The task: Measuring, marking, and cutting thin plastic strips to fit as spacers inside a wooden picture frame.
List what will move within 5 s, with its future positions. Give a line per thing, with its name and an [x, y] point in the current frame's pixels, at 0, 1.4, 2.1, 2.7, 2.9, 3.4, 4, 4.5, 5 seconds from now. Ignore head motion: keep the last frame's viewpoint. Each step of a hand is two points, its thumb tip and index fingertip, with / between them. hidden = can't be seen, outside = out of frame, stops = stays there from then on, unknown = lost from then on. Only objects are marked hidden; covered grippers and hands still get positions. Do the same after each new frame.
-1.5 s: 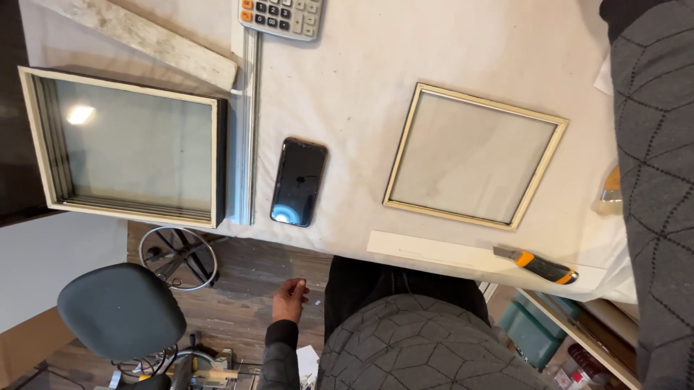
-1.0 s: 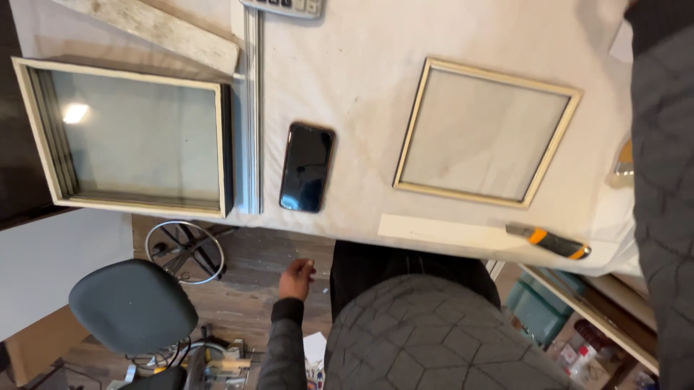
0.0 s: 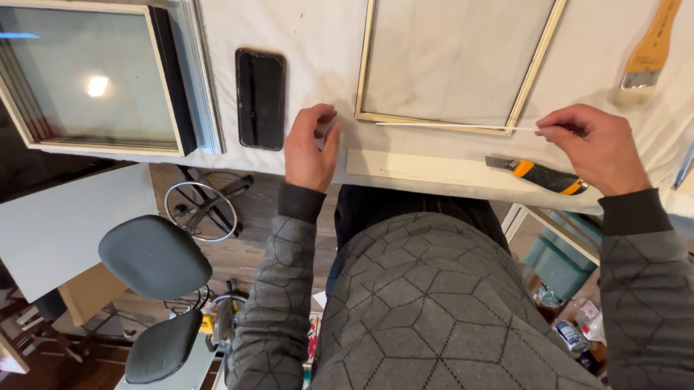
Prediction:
blue pen with red cap: [685, 165] [685, 165] [685, 165] [685, 165] [685, 165] [685, 165] [685, 165] [685, 165] outside
thin white plastic strip: [458, 127] [441, 124] [445, 123] [445, 122] [447, 120] [450, 121] [452, 119] [462, 118] [464, 118]
left hand: [337, 126]/[330, 110] [354, 127]/[349, 101] [373, 128]/[371, 117] [394, 126]/[399, 118] [399, 122]/[398, 118] [400, 120]/[397, 119] [502, 138]/[511, 123] [494, 137]/[513, 122] [498, 134]/[514, 121]
right hand: [541, 132]/[539, 126] [529, 131]/[529, 124] [522, 132]/[522, 124] [521, 130]/[525, 122] [524, 130]/[527, 123] [531, 130]/[533, 122] [537, 125]/[537, 118] [613, 129]/[617, 126] [682, 168]/outside

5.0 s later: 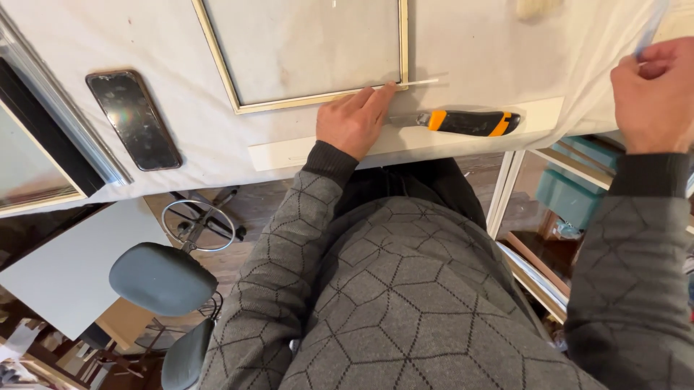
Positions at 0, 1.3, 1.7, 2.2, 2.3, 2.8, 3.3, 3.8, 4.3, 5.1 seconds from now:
blue pen with red cap: [651, 27] [461, 110] [458, 113] [457, 114] [456, 112] [458, 113] [482, 64] [448, 52] [447, 49] [451, 37]
right hand: [626, 79]/[641, 70] [422, 95]/[432, 93] [421, 97]/[432, 95] [421, 97]/[430, 94] [420, 95]/[431, 94] [421, 96]/[431, 94] [442, 77]/[441, 71] [429, 62]/[428, 65] stops

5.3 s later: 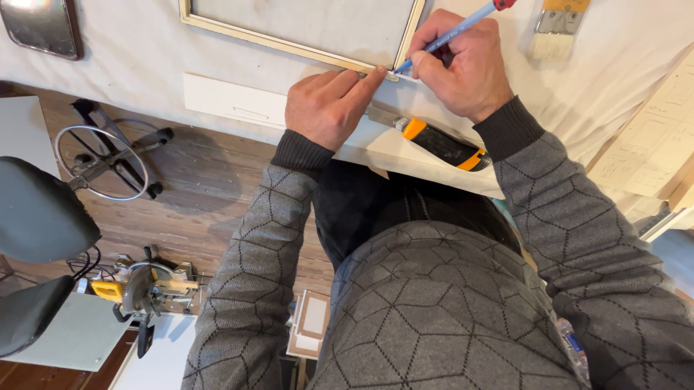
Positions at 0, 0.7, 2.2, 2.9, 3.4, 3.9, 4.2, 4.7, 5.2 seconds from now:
orange and black utility knife: [434, 139] [434, 139] [434, 139] [434, 139] [434, 139] [434, 139] [434, 139] [390, 143] [367, 177]
blue pen with red cap: [458, 30] [454, 32] [496, 99] stops
thin white plastic strip: [312, 50] [311, 49] [297, 54] [158, 79] [44, 99] [107, 101] [138, 92] [125, 93] [131, 95]
small plastic strip offcut: hidden hidden hidden [240, 118] [180, 111] [267, 171] hidden hidden hidden
left hand: [364, 86]/[382, 64] [363, 86]/[382, 63] [349, 90]/[365, 69] [213, 126]/[224, 108] [69, 94]/[48, 80] [121, 104]/[114, 94] [156, 105]/[159, 97] [157, 107]/[161, 101] [168, 106]/[167, 101]
right hand: [420, 54]/[418, 55] [420, 53]/[418, 56] [412, 82]/[425, 73] [326, 137]/[340, 129] [202, 121]/[219, 113] [292, 186]/[305, 181] [377, 191]/[395, 187] [386, 155]/[396, 152] [354, 188]/[360, 177]

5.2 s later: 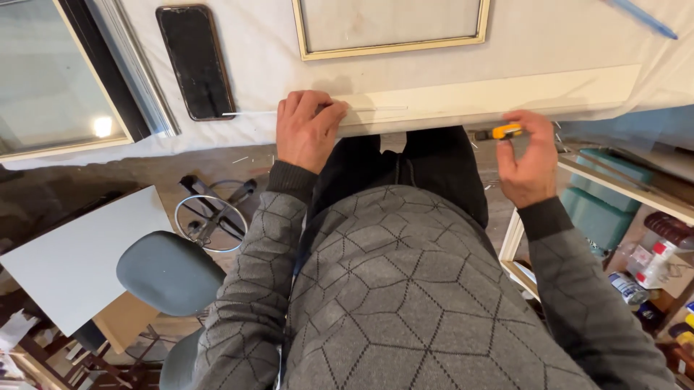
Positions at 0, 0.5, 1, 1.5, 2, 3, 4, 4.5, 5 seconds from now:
orange and black utility knife: [507, 131] [459, 159] [433, 144] [403, 140] [402, 140] [405, 141] [408, 144] [412, 144] [523, 79]
thin white plastic strip: [314, 110] [311, 110] [308, 110] [310, 109] [307, 108] [308, 108] [311, 112] [309, 109] [297, 111]
left hand: [340, 113]/[344, 106] [348, 120]/[355, 106] [351, 125]/[357, 108] [351, 129]/[365, 107] [351, 128]/[362, 107] [348, 125]/[360, 104] [358, 128]/[364, 107] [359, 129]/[366, 106] [340, 126]/[355, 99]
right hand: [504, 140]/[513, 125] [466, 150]/[457, 142] [431, 158]/[438, 135] [410, 161]/[411, 132] [411, 162]/[412, 131] [408, 158]/[420, 145] [412, 158]/[425, 151] [416, 163]/[430, 154] [519, 99]/[533, 73]

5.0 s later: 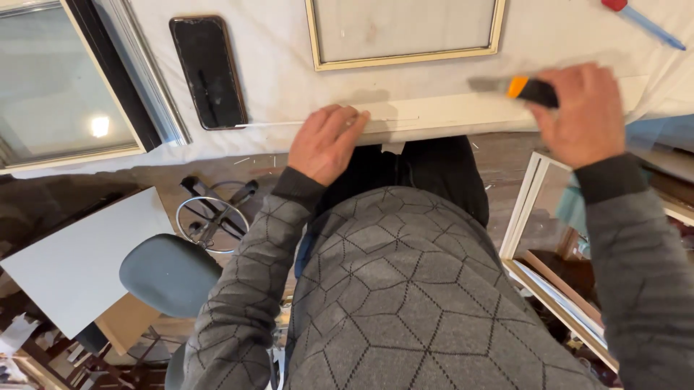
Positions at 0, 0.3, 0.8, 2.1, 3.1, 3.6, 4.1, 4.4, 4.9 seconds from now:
light wooden picture frame with glass: [406, 22] [406, 22] [406, 22] [406, 22] [406, 22] outside outside outside outside
orange and black utility knife: [534, 90] [544, 74] [534, 72] stops
thin white plastic strip: [309, 122] [325, 115] [365, 111] [386, 48] [386, 44] hidden hidden hidden hidden
short white plastic strip piece: [401, 118] [401, 118] [440, 115] hidden hidden hidden hidden hidden hidden
left hand: [351, 137]/[368, 111] [325, 122]/[325, 106] [345, 114]/[345, 108] [306, 63]/[305, 58] [309, 62]/[306, 55] [398, 71]/[381, 59] [418, 55]/[389, 47] [396, 35]/[366, 15] outside
right hand: [529, 109]/[544, 84] [513, 99]/[536, 72] [411, 117]/[412, 99] [470, 34]/[473, 33] [468, 45]/[472, 43] unknown

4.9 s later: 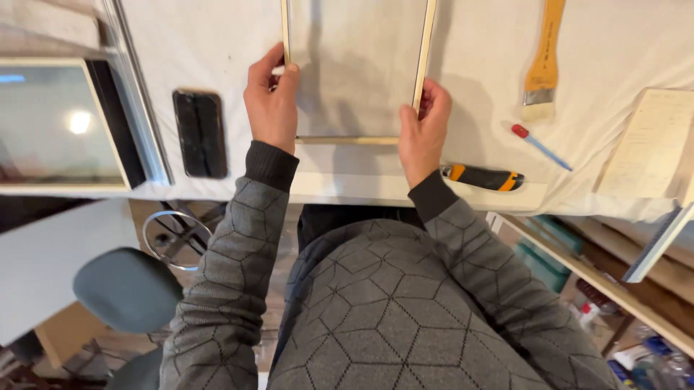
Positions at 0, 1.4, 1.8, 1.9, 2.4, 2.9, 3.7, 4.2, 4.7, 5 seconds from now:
thin white plastic strip: hidden hidden hidden hidden [440, 100] [379, 83] [394, 12] outside outside outside
left hand: [293, 71]/[281, 46] [249, 50]/[236, 9] [251, 54]/[240, 14] [254, 54]/[244, 16] [247, 74]/[246, 48] [258, 84]/[258, 65] [256, 80]/[255, 61] [252, 76]/[248, 50] stops

